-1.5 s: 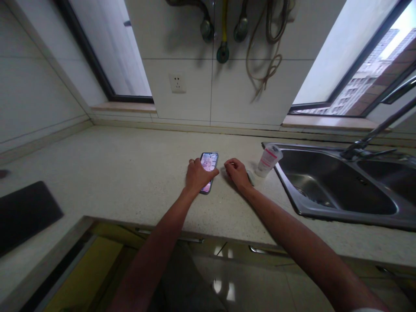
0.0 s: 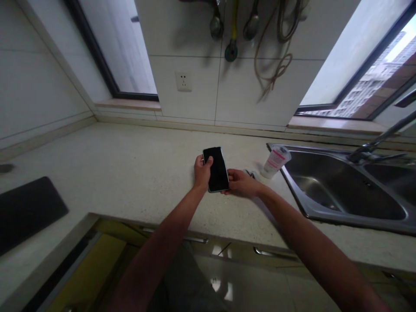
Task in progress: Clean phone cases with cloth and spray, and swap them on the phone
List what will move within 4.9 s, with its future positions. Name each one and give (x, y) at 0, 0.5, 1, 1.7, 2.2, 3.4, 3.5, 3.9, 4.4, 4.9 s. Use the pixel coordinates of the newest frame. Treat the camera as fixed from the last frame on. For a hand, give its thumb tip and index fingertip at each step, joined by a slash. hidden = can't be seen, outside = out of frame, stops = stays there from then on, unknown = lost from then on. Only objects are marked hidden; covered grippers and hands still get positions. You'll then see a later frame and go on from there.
white smartphone with black screen: (216, 169) (216, 169) (215, 168) (218, 162) (212, 164) (214, 172) (214, 166) (200, 151) (201, 167) (201, 170)
teal cartoon phone case: (217, 170) (218, 170) (217, 168) (221, 161) (213, 162) (226, 162) (234, 154) (238, 155) (231, 168) (229, 179)
left hand: (212, 157)/(208, 157) (213, 155)/(210, 157) (215, 155)/(209, 156) (230, 173)/(215, 155) unknown
right hand: (226, 189)/(221, 179) (228, 186)/(225, 181) (227, 184)/(224, 179) (227, 178)/(222, 170) (223, 178)/(217, 170) (234, 168)/(233, 167) (245, 158)/(243, 160) (251, 156)/(248, 159) (240, 173)/(239, 172) (237, 188)/(245, 194)

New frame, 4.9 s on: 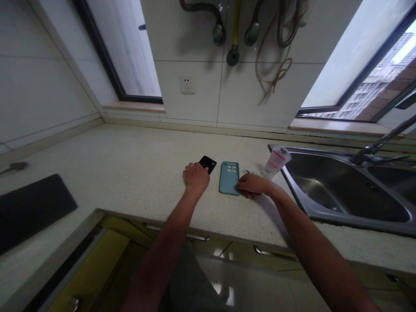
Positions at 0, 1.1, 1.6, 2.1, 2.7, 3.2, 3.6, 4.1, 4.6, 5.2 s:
white cleaner bottle with pink label: (276, 162) (276, 162) (270, 151) (241, 159) (239, 163) (244, 161) (272, 152) (276, 151) (279, 151) (267, 147)
small grey cloth: (246, 173) (246, 173) (246, 173) (246, 173) (246, 173) (246, 173) (246, 173) (262, 176) (240, 162) (235, 166)
left hand: (206, 168)/(198, 167) (208, 163)/(202, 159) (225, 163)/(222, 158) (229, 165)/(227, 163) (222, 162)/(226, 168) (219, 160)/(224, 162) (232, 170)/(235, 168) (256, 177)/(256, 182) (227, 158)/(230, 159) (227, 162)/(230, 159)
right hand: (238, 188)/(246, 194) (277, 145)/(293, 139) (269, 144)/(273, 145) (251, 150)/(247, 152) (249, 153)/(244, 157) (256, 153)/(250, 157) (287, 150)/(277, 150) (289, 150)/(279, 151) (294, 149)/(282, 149) (252, 151)/(259, 144)

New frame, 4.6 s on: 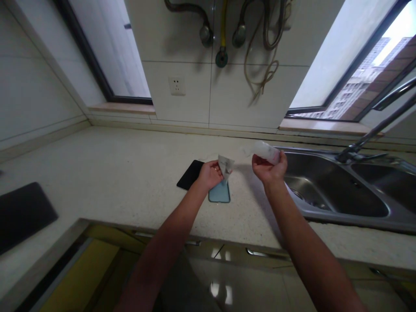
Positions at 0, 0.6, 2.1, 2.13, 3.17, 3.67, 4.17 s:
white cleaner bottle with pink label: (266, 153) (254, 151) (250, 155) (251, 155) (237, 160) (259, 153) hidden
small grey cloth: (226, 166) (224, 170) (220, 171) (220, 171) (218, 175) (217, 170) (215, 167)
right hand: (283, 150)/(271, 150) (241, 154)/(248, 146) (258, 147)/(256, 149) (257, 147)/(255, 150) (229, 163)/(234, 156) (249, 153)/(256, 153) unknown

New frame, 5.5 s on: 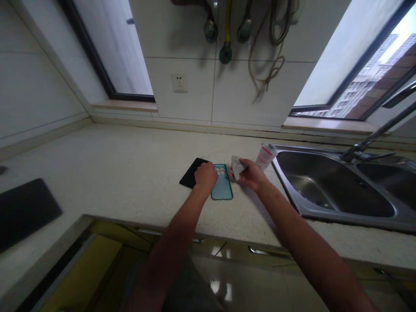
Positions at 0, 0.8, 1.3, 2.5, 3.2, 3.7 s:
teal cartoon phone case: (222, 182) (227, 186) (231, 189) (226, 186) (225, 187) (218, 181)
small grey cloth: (237, 167) (227, 170) (224, 168) (235, 166) (220, 175) (222, 196)
right hand: (238, 160)/(237, 160) (225, 166)/(229, 166) (225, 170)/(218, 167) (235, 165)/(232, 165) (221, 177)/(216, 178) (226, 195)/(224, 202)

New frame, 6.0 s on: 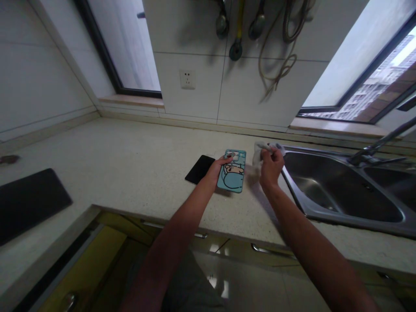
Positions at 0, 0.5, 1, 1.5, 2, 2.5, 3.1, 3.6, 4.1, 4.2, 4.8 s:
teal cartoon phone case: (232, 171) (234, 176) (229, 177) (228, 173) (224, 169) (220, 167) (222, 166) (233, 175) (233, 178) stops
small grey cloth: hidden (251, 158) (225, 162) (233, 167) (226, 167) (224, 178) (219, 181) (244, 161) (234, 163) (239, 166) (244, 163)
left hand: (233, 161)/(236, 156) (229, 153)/(246, 160) (221, 149)/(238, 156) (219, 150)/(233, 151) (213, 150)/(231, 148) (206, 150)/(223, 147) (209, 150)/(227, 150) (226, 152)/(241, 154) (229, 154)/(237, 159) (229, 154)/(239, 158) (231, 155)/(242, 161)

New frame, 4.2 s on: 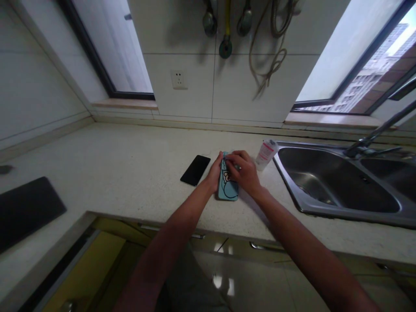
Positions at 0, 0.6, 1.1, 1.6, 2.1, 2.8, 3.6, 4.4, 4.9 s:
teal cartoon phone case: (228, 177) (230, 178) (224, 173) (221, 171) (221, 171) (227, 177) (237, 186) stops
small grey cloth: (233, 165) (238, 161) (215, 170) (214, 179) (228, 174) (236, 157) (246, 149) (239, 157) (235, 159)
left hand: (224, 153)/(233, 157) (226, 154)/(237, 159) (212, 147)/(229, 151) (209, 148)/(229, 151) (208, 149)/(227, 149) (219, 152)/(238, 157) (242, 174)/(236, 160) (205, 169)/(194, 160) (212, 160)/(201, 159)
right hand: (228, 162)/(223, 158) (234, 156)/(231, 155) (219, 174)/(214, 179) (219, 182)/(217, 186) (222, 177)/(221, 179) (238, 155)/(235, 157) (253, 146)/(252, 151) (242, 152)/(242, 156) (238, 155)/(238, 158)

